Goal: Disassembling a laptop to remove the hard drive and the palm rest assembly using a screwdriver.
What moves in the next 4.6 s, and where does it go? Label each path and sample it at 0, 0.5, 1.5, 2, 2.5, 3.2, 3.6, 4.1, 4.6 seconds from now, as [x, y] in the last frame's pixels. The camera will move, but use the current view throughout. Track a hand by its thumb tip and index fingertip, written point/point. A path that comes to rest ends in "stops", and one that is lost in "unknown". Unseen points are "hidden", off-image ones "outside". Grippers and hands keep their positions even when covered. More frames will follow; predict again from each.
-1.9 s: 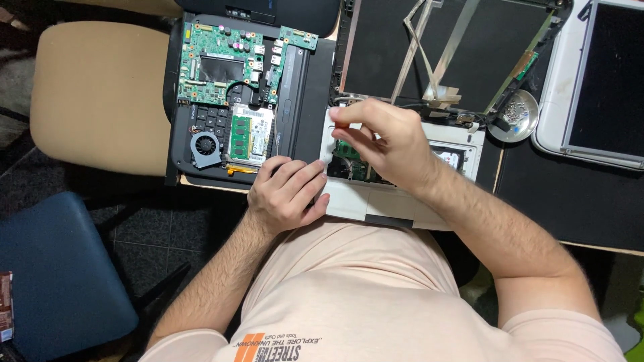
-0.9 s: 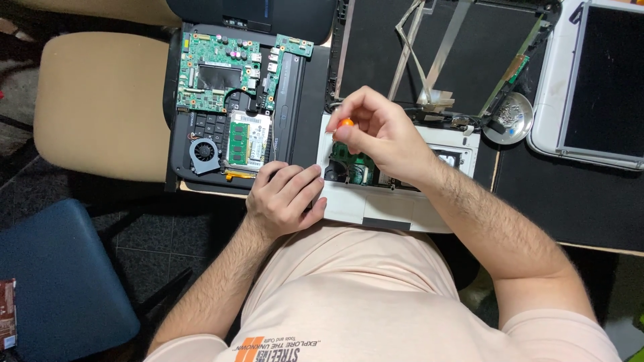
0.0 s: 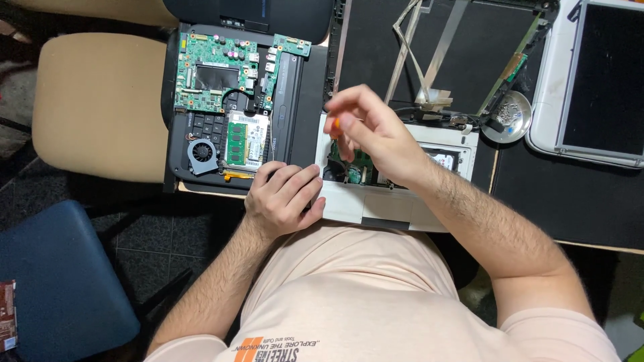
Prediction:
orange-handled screwdriver: [336, 126] [342, 122] [343, 122] [336, 119] [351, 117] [565, 121] [575, 103] [533, 151] [425, 139]
left hand: [327, 196]/[323, 180] [327, 195]/[323, 181] [326, 195]/[323, 181] [327, 195]/[323, 181] [327, 195]/[323, 181] [326, 187]/[322, 178] [326, 188]/[323, 179] [329, 190]/[326, 177] [386, 192]/[380, 158]
right hand: [342, 116]/[326, 106] [335, 123]/[335, 119] [333, 126]/[336, 112] [347, 110]/[320, 106] [339, 120]/[337, 100] [535, 111]/[545, 112] [555, 89]/[565, 93] [512, 147]/[504, 145] [408, 140]/[431, 116]

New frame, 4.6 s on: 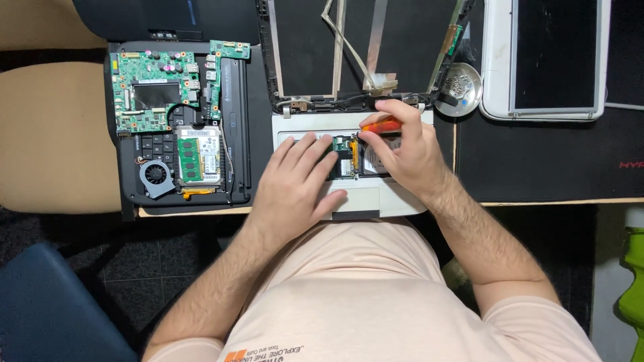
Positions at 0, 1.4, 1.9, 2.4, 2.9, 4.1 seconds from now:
orange-handled screwdriver: [377, 128] [372, 125] [373, 126] [369, 125] [369, 129] [367, 118]
left hand: [348, 187]/[337, 154] [362, 185]/[347, 148] stops
right hand: [362, 130]/[379, 103] [385, 112]/[361, 113] [363, 132]/[373, 112] [377, 114]/[364, 117] [360, 136]/[367, 112] [380, 112]/[353, 102]

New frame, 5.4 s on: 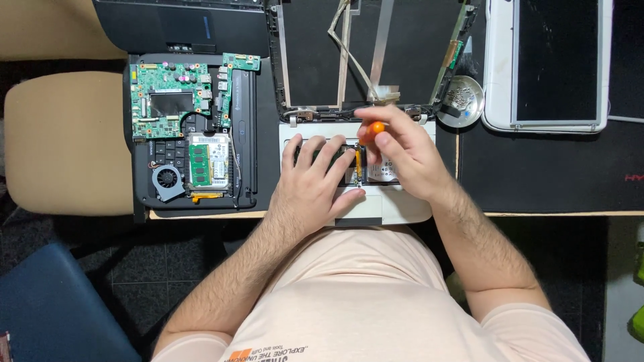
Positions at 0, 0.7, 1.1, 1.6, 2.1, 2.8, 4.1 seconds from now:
orange-handled screwdriver: [372, 131] [371, 128] [385, 123] [527, 93] [537, 86] [494, 160] [426, 183]
right hand: [378, 132]/[358, 119] [379, 128]/[363, 111] [382, 123]/[383, 110] [501, 91]/[529, 80] [518, 78]/[526, 78] [471, 154]/[479, 147] [420, 155]/[425, 170]

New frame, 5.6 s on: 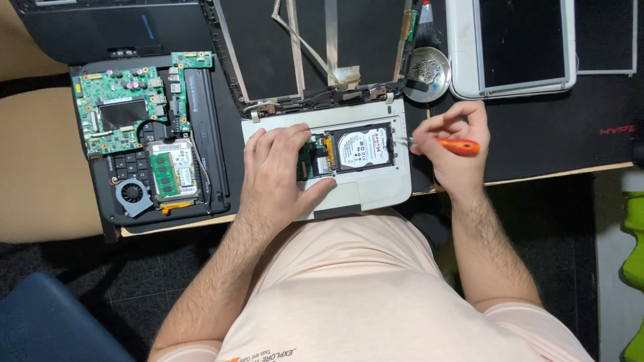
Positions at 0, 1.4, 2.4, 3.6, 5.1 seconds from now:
orange-handled screwdriver: [447, 145] [416, 123] [413, 121] [415, 114] [480, 60]
right hand: [414, 132]/[447, 116] [400, 119]/[416, 103] [427, 110]/[423, 106] [440, 102]/[418, 90] [456, 59]/[460, 59]

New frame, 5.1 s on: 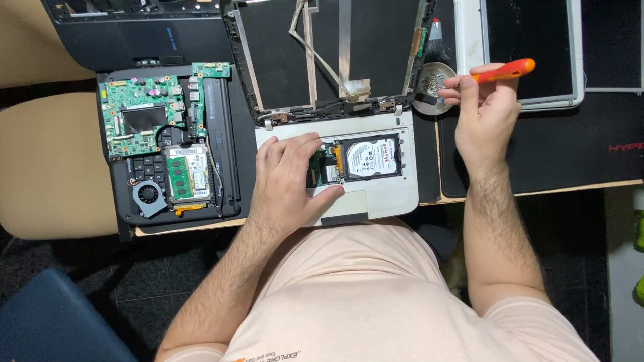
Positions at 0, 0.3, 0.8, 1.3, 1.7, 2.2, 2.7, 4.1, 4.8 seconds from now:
orange-handled screwdriver: [489, 75] [443, 136] [434, 150] [436, 151] [436, 152] [423, 160] [426, 161] [426, 156] [439, 149]
right hand: [466, 74]/[469, 74] [419, 144]/[447, 114] [419, 155]/[449, 128] [419, 157]/[449, 129] [417, 159]/[452, 131] [422, 158]/[432, 147] [447, 154]/[424, 148] [451, 148]/[426, 136] [444, 143]/[443, 130]

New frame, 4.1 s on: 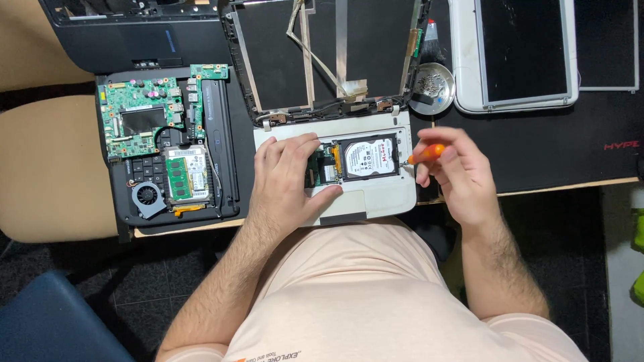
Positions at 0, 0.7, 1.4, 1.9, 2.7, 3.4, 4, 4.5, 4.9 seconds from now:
orange-handled screwdriver: [424, 156] [437, 149] [483, 75] [371, 133] [356, 136] [358, 133] [351, 147] [337, 157] [331, 159]
left hand: [337, 187]/[319, 143] [338, 188]/[319, 142] [338, 190]/[318, 142] [340, 186]/[323, 163] [341, 186]/[323, 161] stops
right hand: [448, 147]/[423, 136] [441, 143]/[440, 130] [466, 72]/[471, 73] [355, 141]/[365, 128] [339, 148]/[348, 131] [342, 143]/[351, 127] [348, 151]/[348, 147] [338, 160]/[336, 148] [333, 155]/[334, 151]

